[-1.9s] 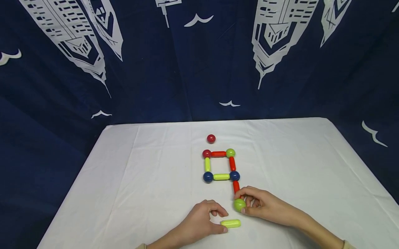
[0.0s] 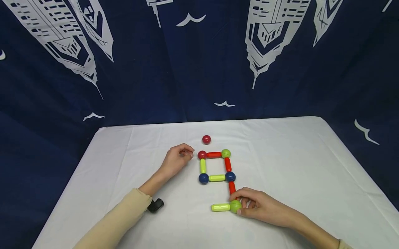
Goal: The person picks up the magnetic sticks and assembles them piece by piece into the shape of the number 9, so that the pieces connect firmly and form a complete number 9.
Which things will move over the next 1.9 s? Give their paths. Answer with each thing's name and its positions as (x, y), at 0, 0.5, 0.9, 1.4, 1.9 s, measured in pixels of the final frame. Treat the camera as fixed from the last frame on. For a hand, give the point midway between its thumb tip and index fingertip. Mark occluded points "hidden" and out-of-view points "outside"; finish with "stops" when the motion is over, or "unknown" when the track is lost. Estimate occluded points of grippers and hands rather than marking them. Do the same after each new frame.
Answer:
red magnetic ball: (206, 140) (206, 140) (207, 139) (197, 140) (187, 158)
left hand: (198, 153) (206, 139) (212, 138) (202, 140) (193, 159)

